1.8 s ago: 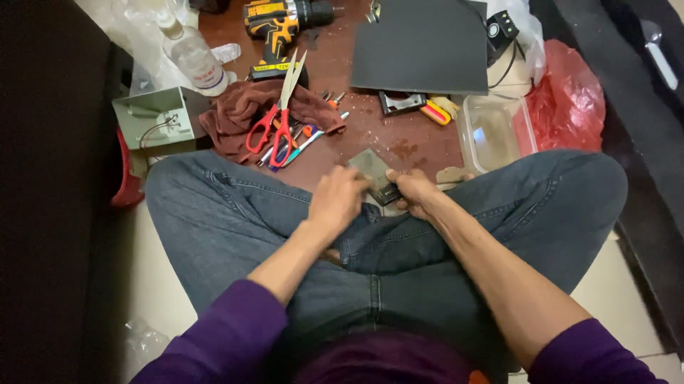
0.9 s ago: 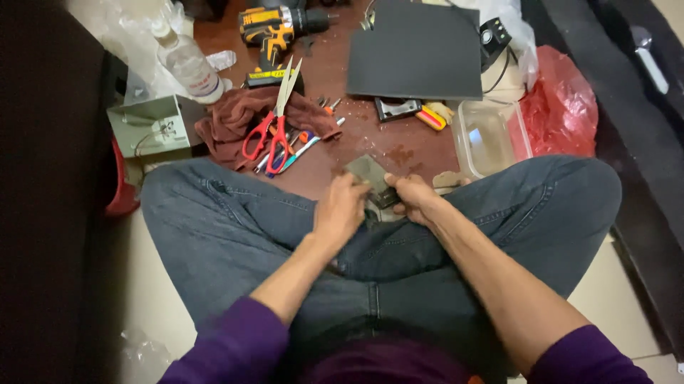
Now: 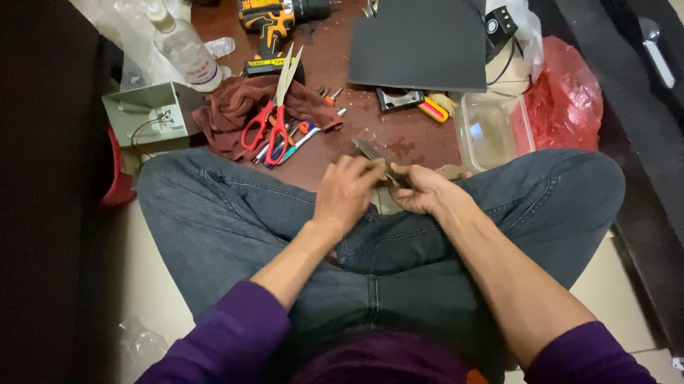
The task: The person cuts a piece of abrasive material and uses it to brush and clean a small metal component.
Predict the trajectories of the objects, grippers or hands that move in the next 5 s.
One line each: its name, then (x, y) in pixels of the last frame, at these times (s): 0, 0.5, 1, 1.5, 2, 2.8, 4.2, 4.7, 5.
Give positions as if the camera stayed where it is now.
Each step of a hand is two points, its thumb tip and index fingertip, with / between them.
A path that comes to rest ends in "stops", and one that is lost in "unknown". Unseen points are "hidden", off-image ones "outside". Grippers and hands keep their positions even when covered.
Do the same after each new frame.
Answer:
small folded piece of sandpaper: (375, 167) (377, 170) (362, 158) (374, 167) (357, 164) (332, 159) (357, 167) stops
left hand: (365, 177)/(380, 172) (366, 180)/(381, 173) (360, 171)/(373, 167) (367, 177)/(381, 174) (334, 158)/(344, 151) (335, 164)/(338, 153) (353, 173)/(358, 172) (358, 177)/(359, 174) (344, 163)/(351, 170)
right hand: (391, 162)/(395, 175) (389, 166)/(393, 177) (390, 166)/(392, 174) (390, 165)/(392, 175) (392, 152)/(392, 168) (393, 159)/(410, 128) (397, 169)/(412, 169) stops

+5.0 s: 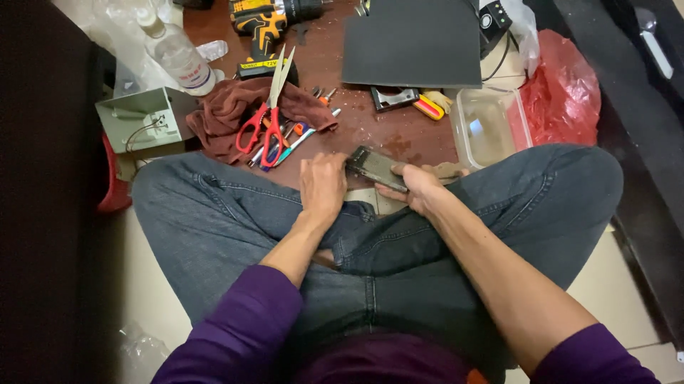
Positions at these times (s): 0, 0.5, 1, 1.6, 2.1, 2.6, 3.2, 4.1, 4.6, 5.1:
grey rectangular plate with black end: (379, 170) (384, 171) (381, 172) (381, 173) (380, 175) (381, 173) (391, 156) (372, 167) (375, 158) (381, 149)
small folded piece of sandpaper: (357, 170) (366, 173) (360, 172) (354, 171) (353, 174) (350, 172) (331, 162) (342, 167) stops
left hand: (340, 165)/(347, 171) (358, 177)/(365, 183) (365, 184)/(370, 187) (350, 178)/(359, 180) (346, 184)/(359, 181) (343, 189)/(359, 179) (326, 167)/(338, 159) (338, 174)/(345, 170) (333, 168)/(340, 166) (334, 167)/(342, 163)
right hand: (396, 168)/(410, 169) (394, 169)/(408, 171) (394, 166)/(409, 171) (393, 169)/(406, 172) (394, 169)/(410, 173) (395, 171)/(405, 175) (408, 156)/(413, 162) (382, 174)/(407, 168) (387, 187)/(396, 150) (385, 168)/(404, 138)

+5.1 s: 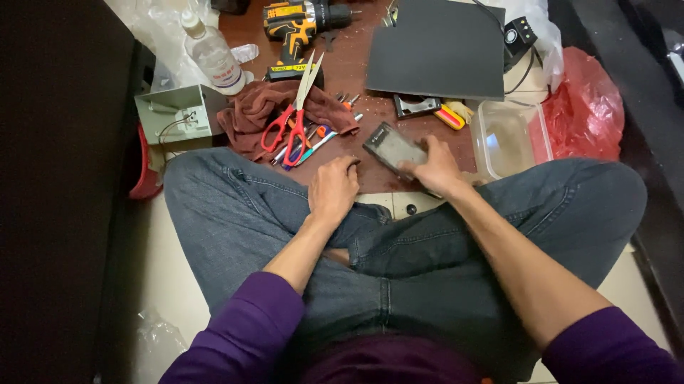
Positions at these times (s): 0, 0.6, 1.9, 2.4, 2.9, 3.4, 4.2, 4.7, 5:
grey rectangular plate with black end: (397, 151) (391, 161) (396, 163) (396, 165) (394, 166) (396, 162) (398, 159) (390, 176) (394, 167)
small folded piece of sandpaper: (353, 165) (353, 164) (373, 164) (372, 158) (372, 166) (370, 159) (371, 165) (351, 160) (350, 162)
left hand: (350, 166)/(358, 163) (350, 165)/(357, 162) (366, 177)/(374, 173) (367, 171)/(375, 169) (366, 172)/(373, 169) (369, 172)/(372, 168) (370, 172)/(372, 169) (352, 153)/(349, 154) (346, 157)/(344, 157)
right hand: (400, 171)/(420, 142) (395, 183)/(412, 147) (384, 182)/(386, 146) (388, 181)/(389, 148) (387, 180)/(388, 147) (392, 180)/(390, 146) (392, 179)/(391, 143) (386, 187)/(394, 157) (390, 157)/(398, 153)

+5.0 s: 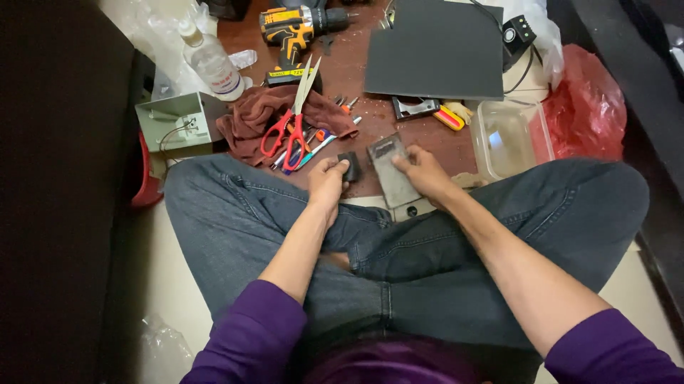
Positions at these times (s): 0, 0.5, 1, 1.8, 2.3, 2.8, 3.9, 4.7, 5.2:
left hand: (345, 162)/(343, 161) (352, 165)/(346, 160) (358, 165)/(359, 164) (362, 179)/(365, 181) (362, 178)/(366, 179) (358, 178)/(363, 174) (352, 171)/(354, 167) (344, 156)/(343, 155) (352, 162)/(344, 157)
right hand: (388, 161)/(396, 157) (391, 181)/(411, 148) (381, 184)/(384, 153) (382, 182)/(386, 153) (380, 182)/(385, 152) (382, 183)/(386, 152) (383, 187)/(405, 159) (378, 183)/(394, 151) (380, 186)/(393, 146)

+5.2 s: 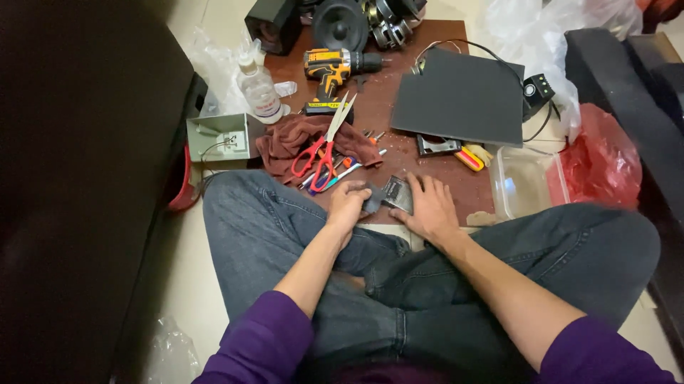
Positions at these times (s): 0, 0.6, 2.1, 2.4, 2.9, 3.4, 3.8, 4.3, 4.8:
small folded piece of sandpaper: (370, 198) (369, 198) (387, 201) (388, 203) (385, 200) (383, 192) (386, 201) (384, 199) hidden
left hand: (371, 190)/(364, 184) (372, 199)/(365, 188) (383, 207)/(386, 208) (383, 208)/(386, 207) (379, 209)/(384, 209) (380, 199)/(384, 201) (381, 210)/(386, 210) (380, 210)/(384, 207) (388, 210)/(390, 210)
right hand: (394, 214)/(409, 178) (396, 217)/(405, 182) (400, 222)/(397, 189) stops

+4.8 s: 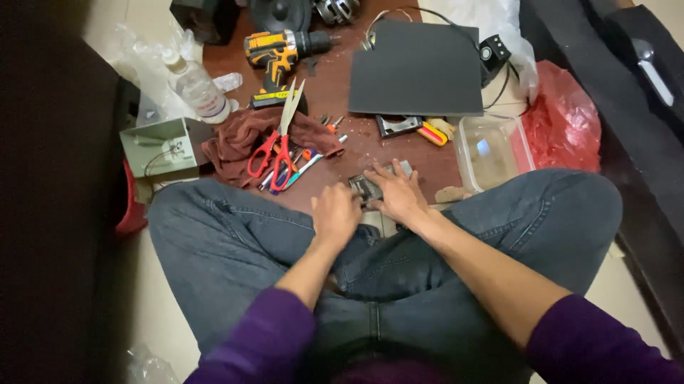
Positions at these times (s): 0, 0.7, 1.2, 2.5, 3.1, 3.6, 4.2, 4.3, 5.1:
left hand: (356, 201)/(359, 201) (352, 194)/(355, 194) (347, 198)/(350, 195) (368, 210)/(351, 188) (363, 209)/(347, 183) (366, 213)/(351, 187) (366, 214)/(351, 189) (365, 207)/(350, 183) (367, 207)/(351, 184)

